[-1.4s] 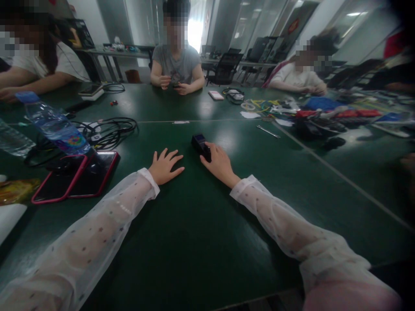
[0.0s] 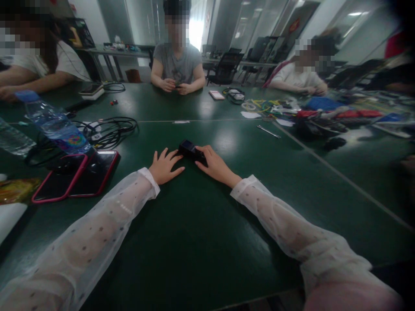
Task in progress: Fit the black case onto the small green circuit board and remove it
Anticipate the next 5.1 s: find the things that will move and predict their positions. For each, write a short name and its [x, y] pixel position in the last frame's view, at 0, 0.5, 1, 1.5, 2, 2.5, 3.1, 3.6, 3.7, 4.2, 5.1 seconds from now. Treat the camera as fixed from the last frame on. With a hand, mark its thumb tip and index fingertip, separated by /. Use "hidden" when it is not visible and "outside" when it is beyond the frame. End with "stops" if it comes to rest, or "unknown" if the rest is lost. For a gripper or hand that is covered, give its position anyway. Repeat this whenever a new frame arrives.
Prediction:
black plastic case: [192, 151] [192, 151] [192, 151] [218, 132] [219, 142] [220, 142] [219, 140] [219, 140] [219, 140] [219, 142] [201, 149]
small green circuit board: hidden hidden hidden [192, 152] [192, 152] [192, 152] [194, 150] stops
right hand: [198, 163]/[195, 148] [197, 163]/[195, 148] [198, 162]/[196, 147] [219, 145]/[225, 131] [219, 149]/[225, 139] [220, 146]/[220, 136] [200, 161]/[198, 153] [203, 157]/[202, 150] [210, 151]/[208, 145] [220, 147]/[224, 136] [201, 159]/[204, 145]

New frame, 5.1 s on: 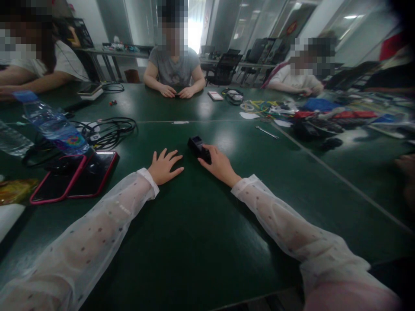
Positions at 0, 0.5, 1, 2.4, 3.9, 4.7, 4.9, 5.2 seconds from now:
black plastic case: [200, 149] [197, 149] [193, 152] [194, 150] [215, 142] [213, 143] [214, 140] [214, 140]
right hand: [200, 159]/[203, 146] [203, 158]/[200, 147] [200, 160]/[197, 148] [202, 159]/[197, 146] [215, 149]/[220, 140] [213, 147]/[213, 139] [205, 156]/[199, 148] [205, 156]/[200, 150]

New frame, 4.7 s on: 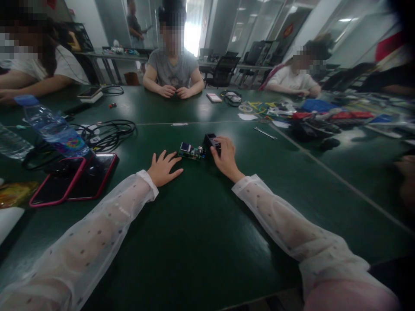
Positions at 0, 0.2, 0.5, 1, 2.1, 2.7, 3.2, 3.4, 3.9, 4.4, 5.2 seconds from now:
black plastic case: [212, 144] [213, 141] [213, 141] [213, 141] [218, 140] [199, 144] [198, 149] [199, 150] [199, 151] [199, 150] [200, 147]
right hand: [212, 149]/[212, 140] [204, 158]/[198, 149] [204, 158]/[199, 151] [208, 156]/[202, 149] [221, 145]/[226, 136] [209, 152]/[207, 141] [206, 156]/[203, 145] [203, 158]/[203, 146] [202, 159]/[204, 149] [201, 159]/[204, 149] [203, 157]/[207, 147]

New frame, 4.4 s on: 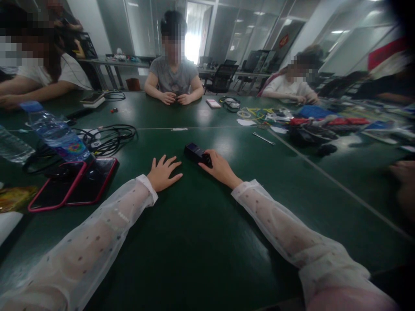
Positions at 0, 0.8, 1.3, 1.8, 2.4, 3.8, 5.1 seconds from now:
black plastic case: [198, 155] [200, 152] [217, 140] [216, 148] [215, 148] [216, 148] [198, 148]
right hand: [200, 164]/[203, 154] [202, 162]/[206, 152] [218, 150]/[225, 142] [218, 153]/[223, 147] [221, 152]/[225, 143] [218, 155]/[221, 146] [206, 158]/[207, 142]

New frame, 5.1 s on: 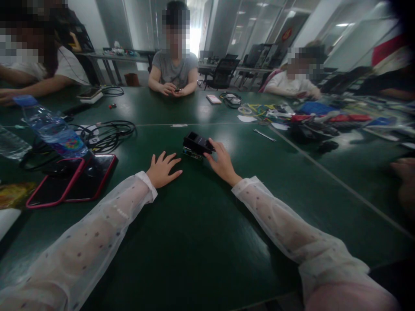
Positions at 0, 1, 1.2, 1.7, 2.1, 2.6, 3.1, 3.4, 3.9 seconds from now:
black plastic case: [198, 144] [195, 152] [195, 152] [195, 153] [197, 144] [221, 140] [220, 144] stops
right hand: [206, 154]/[208, 138] [201, 161]/[199, 146] [201, 161]/[198, 146] [201, 162]/[198, 147] [204, 157]/[205, 141] [221, 146]/[228, 139] [216, 152]/[224, 144] [217, 151]/[225, 144] [198, 164]/[194, 154]

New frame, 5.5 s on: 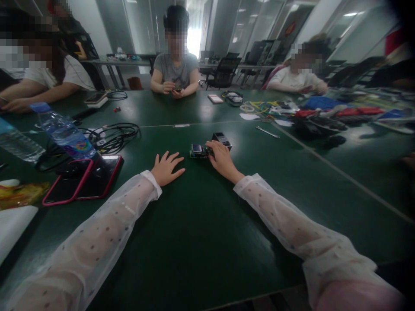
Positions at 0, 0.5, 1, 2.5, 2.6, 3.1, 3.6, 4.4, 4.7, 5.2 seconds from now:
black plastic case: [221, 142] [220, 144] [221, 144] [204, 152] stops
right hand: [212, 156]/[205, 145] [225, 146]/[224, 137] [221, 151]/[223, 141] [209, 161]/[208, 148] [208, 161]/[208, 149] [206, 162]/[206, 145] [205, 161]/[206, 141] [205, 161]/[204, 144] [206, 161]/[206, 144] [206, 160]/[206, 148]

